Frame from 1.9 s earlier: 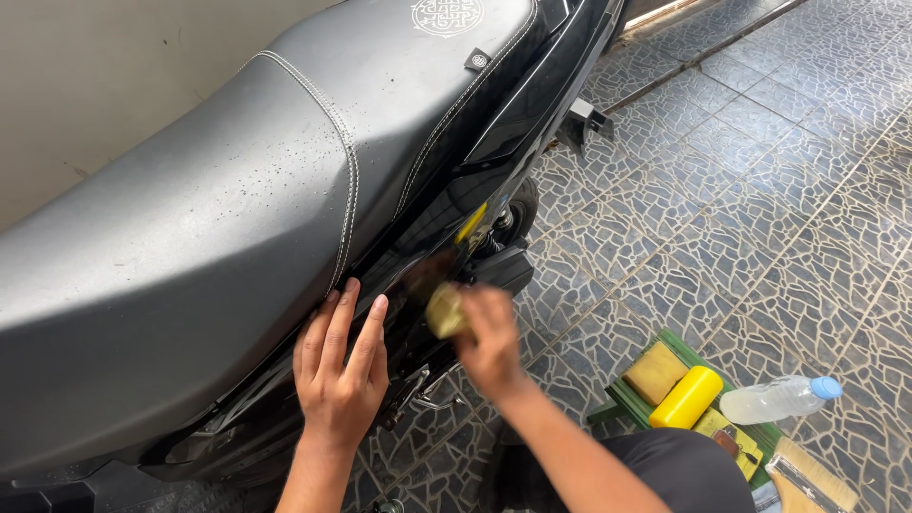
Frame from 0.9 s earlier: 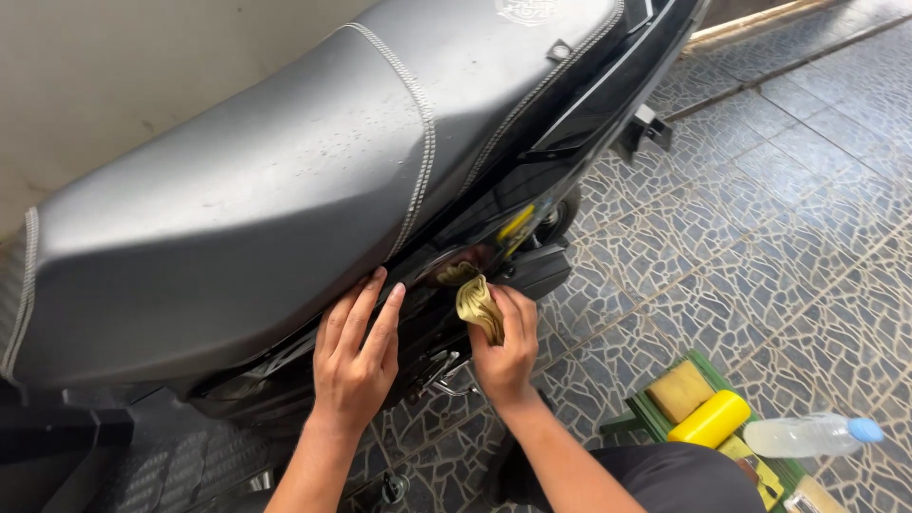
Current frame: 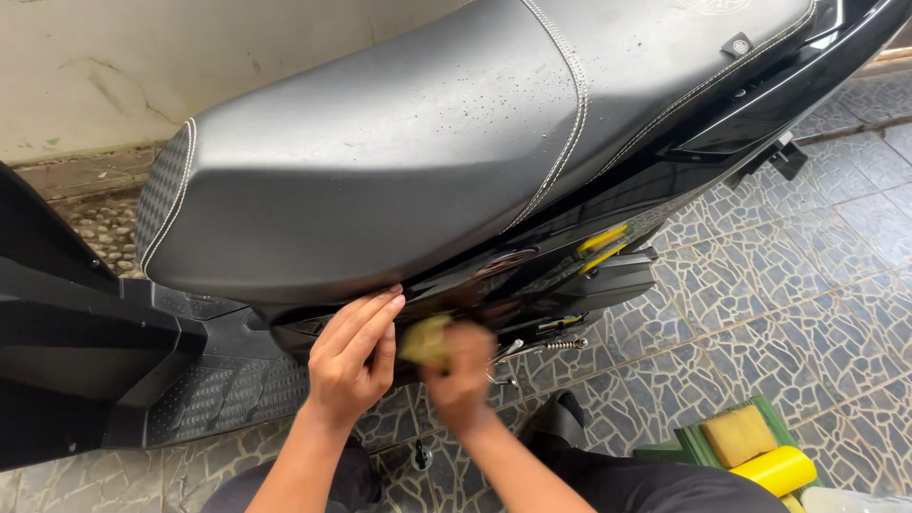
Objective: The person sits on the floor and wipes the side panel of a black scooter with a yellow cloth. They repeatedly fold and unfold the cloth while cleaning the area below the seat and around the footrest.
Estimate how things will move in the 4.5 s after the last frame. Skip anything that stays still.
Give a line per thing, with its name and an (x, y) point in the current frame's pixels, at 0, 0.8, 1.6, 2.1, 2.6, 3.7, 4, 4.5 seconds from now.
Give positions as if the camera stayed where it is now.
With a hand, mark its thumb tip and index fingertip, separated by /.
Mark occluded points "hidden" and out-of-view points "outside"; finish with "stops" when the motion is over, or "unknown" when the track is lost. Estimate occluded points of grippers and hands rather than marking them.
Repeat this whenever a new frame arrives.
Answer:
yellow cloth: (426, 342) (463, 399) (429, 394) (453, 409) (469, 391) (489, 396) (479, 363) (516, 324)
left hand: (386, 320)/(402, 301) (461, 401)/(456, 342) (435, 388)/(456, 373) (422, 363)/(470, 372) (447, 380)/(471, 358) (478, 426)/(470, 408) (480, 397)/(462, 377) (498, 411)/(490, 376)
right hand: (429, 348)/(439, 338) (475, 370)/(451, 375) (448, 409)/(435, 380) (449, 417)/(471, 369) (472, 426)/(478, 431) (509, 412)/(500, 368) (492, 377)/(498, 345) (510, 347)/(542, 301)

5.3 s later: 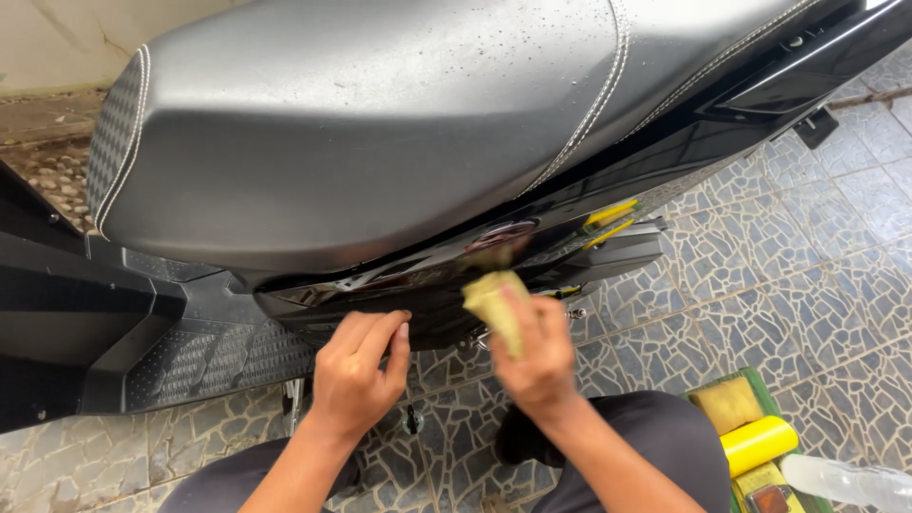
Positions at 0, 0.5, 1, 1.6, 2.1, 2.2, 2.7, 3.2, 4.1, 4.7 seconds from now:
yellow cloth: (497, 306) (466, 311) (496, 291) (459, 308) (500, 306) (434, 324) (552, 294) (477, 316) (474, 350) (473, 417)
left hand: (402, 325)/(407, 318) (393, 311)/(383, 266) (395, 301)/(390, 262) (369, 295)/(365, 256) (372, 285)/(341, 246) (372, 286)/(340, 246) (370, 285)/(336, 244) (379, 292)/(359, 253) (399, 327)/(404, 292) (454, 353)/(447, 388)
right hand: (497, 324)/(512, 292) (464, 326)/(464, 291) (490, 307)/(504, 275) (439, 315)/(467, 289) (479, 316)/(511, 296) (423, 347)/(428, 308) (532, 305)/(562, 280) (482, 321)/(482, 300) (469, 384)/(479, 346) (452, 442)/(454, 400)

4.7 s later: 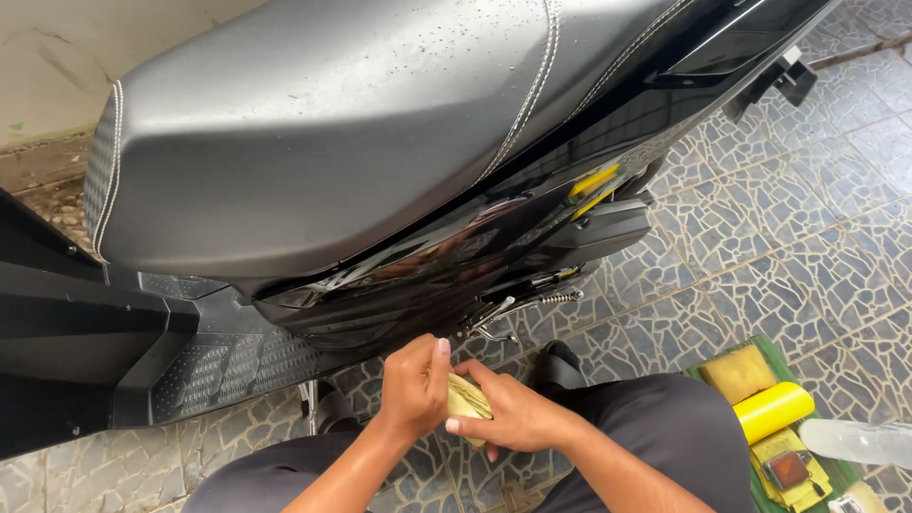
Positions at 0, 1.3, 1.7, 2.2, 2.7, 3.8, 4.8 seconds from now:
yellow cloth: (466, 402) (505, 400) (511, 404) (515, 421) (493, 386) (512, 379) (537, 402)
left hand: (441, 342)/(440, 377) (524, 439)/(511, 445) (483, 381)/(481, 380) (519, 385)/(507, 385) (487, 389)/(475, 392) (488, 382)/(486, 363) (515, 383)/(517, 378)
right hand: (445, 427)/(449, 388) (515, 383)/(500, 373) (511, 369)/(485, 391) (492, 452)/(485, 463) (502, 388)/(508, 383) (510, 361)/(503, 394) (546, 380)/(520, 395)

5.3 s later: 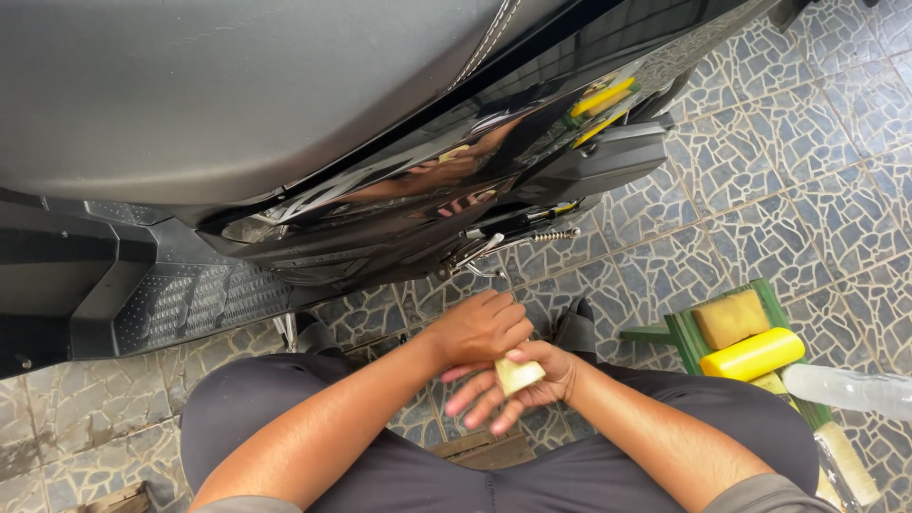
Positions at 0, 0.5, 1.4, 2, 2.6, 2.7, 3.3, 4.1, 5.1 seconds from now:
yellow cloth: (516, 372) (508, 343) (501, 328) (500, 314) (500, 332) (503, 332) (503, 335) (495, 346) (486, 271)
left hand: (524, 321)/(509, 333) (506, 326)/(504, 326) (501, 336)/(488, 341) (503, 334)/(493, 340) (488, 338)/(485, 337) (489, 339)/(488, 330) (489, 347)/(487, 338) (476, 362)/(481, 344) (453, 282)/(456, 261)
right hand: (511, 354)/(448, 381) (488, 367)/(507, 366) (514, 316)/(515, 313) (512, 299)/(516, 297) (514, 346)/(501, 311) (516, 345)/(497, 297) (515, 354)/(501, 303) (496, 366)/(498, 334) (490, 259)/(529, 212)

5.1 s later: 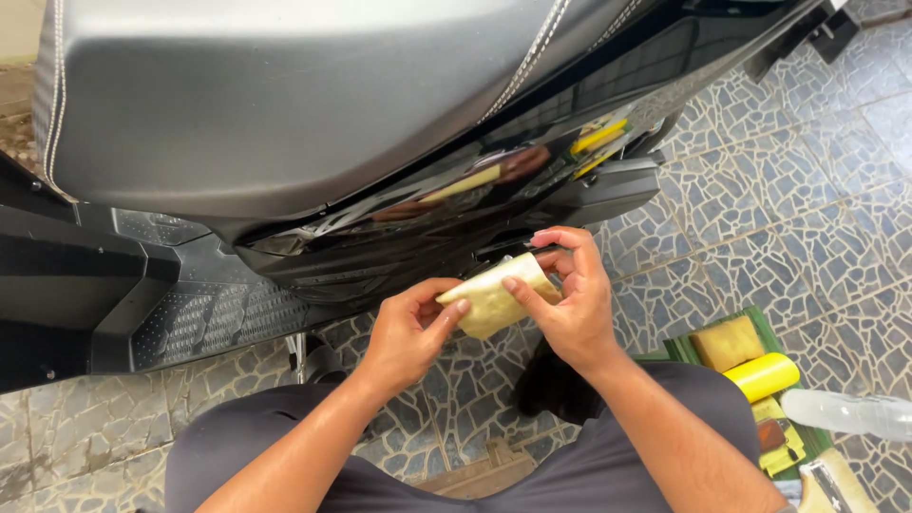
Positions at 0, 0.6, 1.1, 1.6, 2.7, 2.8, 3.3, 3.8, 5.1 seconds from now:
yellow cloth: (499, 295) (530, 231) (442, 260) (448, 263) (510, 265) (577, 246) (518, 238) (463, 348) (526, 251)
left hand: (467, 305)/(470, 285) (442, 303)/(451, 270) (436, 366)/(426, 358) (435, 283)/(447, 306) (445, 296)/(459, 323) (447, 296)/(462, 332) (438, 289)/(463, 321) (458, 320)/(463, 345) (441, 313)/(465, 321)
right hand: (503, 283)/(539, 240) (519, 229)/(544, 217) (445, 271)/(435, 259) (428, 281)/(443, 267) (525, 280)/(529, 253) (609, 257)/(625, 232) (519, 245)/(503, 234) (469, 349)/(457, 299) (518, 244)/(528, 225)

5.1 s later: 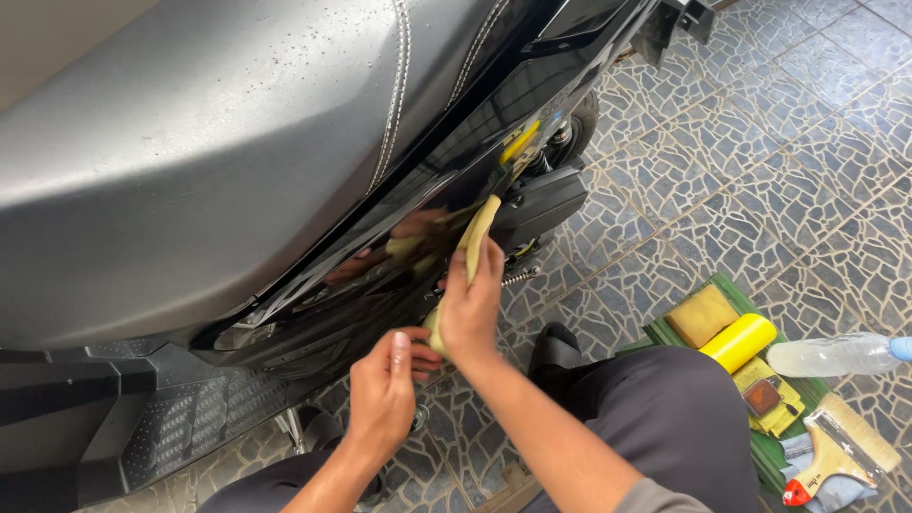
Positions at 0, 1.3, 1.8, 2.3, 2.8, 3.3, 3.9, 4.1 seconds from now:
yellow cloth: (472, 256) (433, 292) (394, 368) (436, 307) (437, 353) (431, 310) (478, 313) (431, 310)
left hand: (403, 337)/(432, 337) (325, 326)/(365, 330) (332, 326)/(351, 312) (328, 326)/(352, 313) (324, 329)/(353, 317) (333, 328)/(359, 319) (321, 321)/(351, 320) (319, 321)/(351, 317)
right hand: (460, 253)/(469, 231) (436, 272)/(487, 226) (385, 341)/(387, 290) (437, 275)/(485, 224) (432, 322)/(456, 266) (430, 278)/(483, 229) (505, 266)/(534, 221) (440, 277)/(480, 232)

